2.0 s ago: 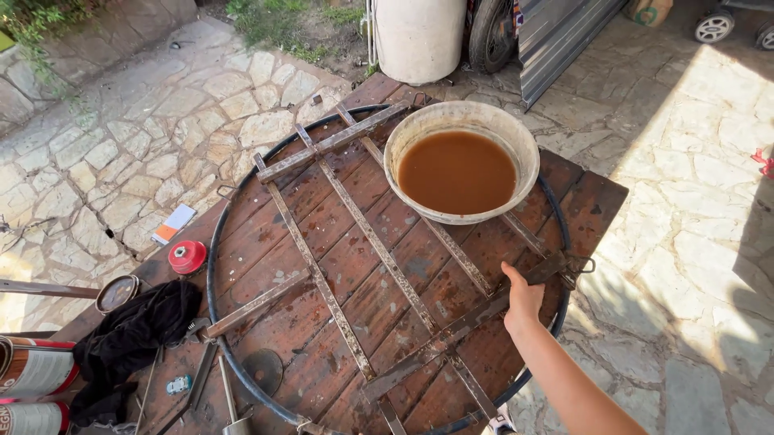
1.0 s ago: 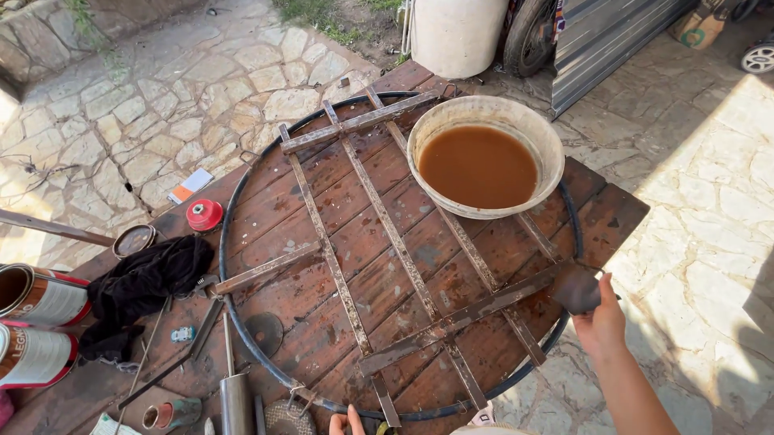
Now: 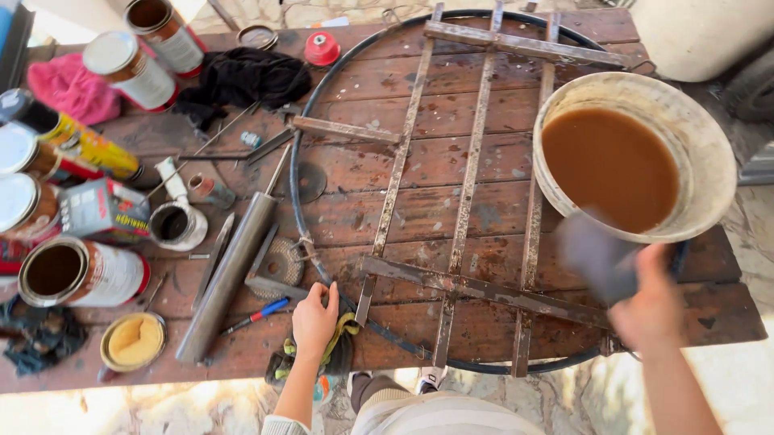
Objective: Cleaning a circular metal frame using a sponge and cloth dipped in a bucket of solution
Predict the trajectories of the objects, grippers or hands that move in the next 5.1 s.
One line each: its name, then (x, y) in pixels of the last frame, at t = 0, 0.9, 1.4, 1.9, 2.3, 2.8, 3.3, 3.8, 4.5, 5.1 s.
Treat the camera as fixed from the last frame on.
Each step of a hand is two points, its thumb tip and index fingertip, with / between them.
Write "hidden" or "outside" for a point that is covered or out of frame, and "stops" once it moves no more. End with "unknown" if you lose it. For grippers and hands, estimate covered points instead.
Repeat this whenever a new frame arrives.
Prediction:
dark flat sanding sponge: (596, 257) (613, 176) (404, 278) (401, 275) (382, 267) (369, 273) (366, 278) (385, 268) (383, 266) (406, 269)
right hand: (624, 301)/(629, 260) (624, 153)/(614, 152) (421, 290)/(407, 261) (413, 292)/(402, 274) (391, 285)/(382, 268) (379, 286)/(373, 266) (390, 293)/(367, 283) (389, 298)/(381, 288) (383, 282)/(383, 268) (400, 286)/(395, 272)

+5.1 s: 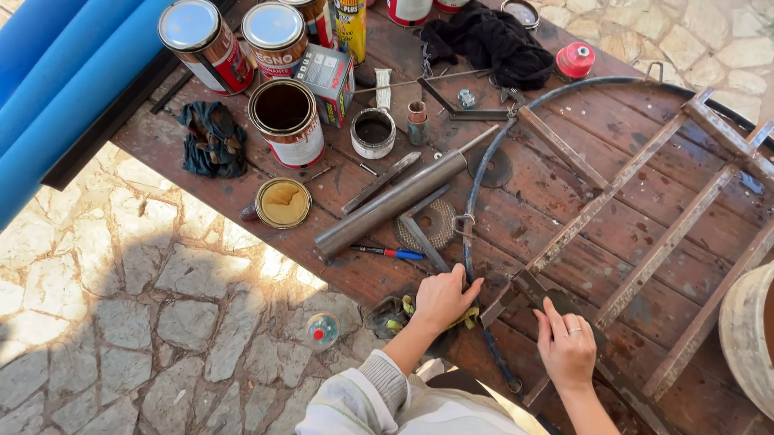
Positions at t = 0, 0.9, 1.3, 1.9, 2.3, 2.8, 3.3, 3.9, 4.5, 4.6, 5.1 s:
dark flat sanding sponge: (560, 303) (553, 295) (546, 291) (531, 285) (582, 331) (598, 344) (626, 377) (659, 394) (683, 421) (668, 410) outside
dark grey and yellow-green cloth: (405, 317) (405, 317) (405, 317) (405, 317) (405, 317) (405, 317) (437, 365) outside outside outside outside
left hand: (481, 281)/(458, 285) (474, 279)/(460, 286) (474, 279)/(460, 285) (473, 276)/(457, 285) (474, 276)/(458, 282) (473, 280)/(457, 286) (447, 327)/(435, 343) outside outside outside outside
right hand: (538, 312)/(546, 299) (540, 310)/(541, 296) (542, 313)/(546, 301) (527, 306)/(534, 286) (572, 348)/(581, 333) (587, 361)/(594, 347) (618, 393)/(622, 381) (625, 395)/(626, 383) (655, 426)/(657, 415) (642, 415)/(646, 404) outside

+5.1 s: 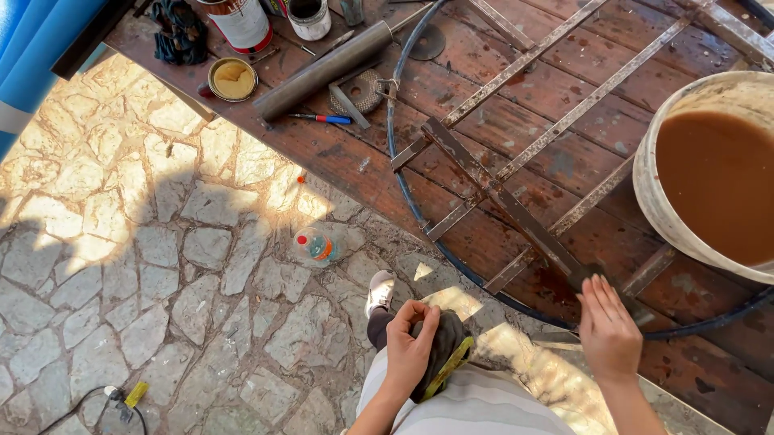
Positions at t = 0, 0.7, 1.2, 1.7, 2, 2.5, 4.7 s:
dark flat sanding sponge: (599, 282) (602, 284) (620, 308) (579, 262) (572, 258) (528, 213) (482, 161)
dark grey and yellow-green cloth: (444, 353) (451, 359) (459, 351) (438, 341) (427, 309) (388, 275) hidden
left hand: (436, 308)/(430, 327) (443, 315)/(438, 332) (455, 309)/(447, 326) (429, 300)/(423, 316) (423, 276)/(413, 290) (379, 241)/(371, 256) unknown
right hand: (580, 301)/(584, 285) (585, 305)/(587, 287) (607, 331)/(611, 311) (566, 282)/(565, 264) (563, 278)/(562, 259) (518, 231)/(519, 213) (482, 179)/(478, 163)

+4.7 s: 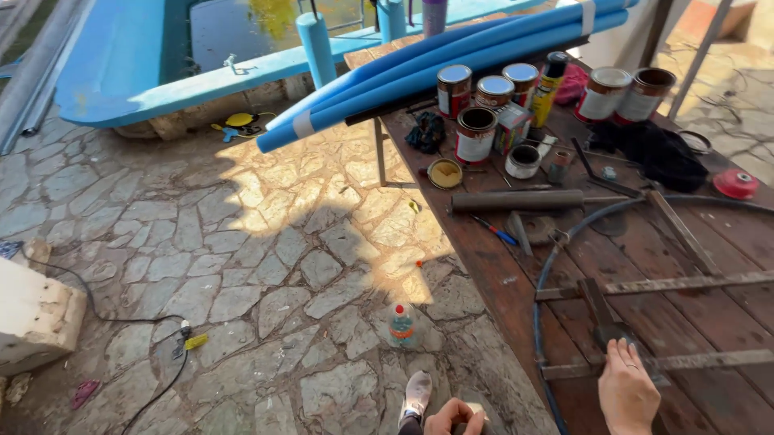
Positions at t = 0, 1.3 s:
dark flat sanding sponge: (619, 342) outside
right hand: (612, 358)/(613, 341) outside

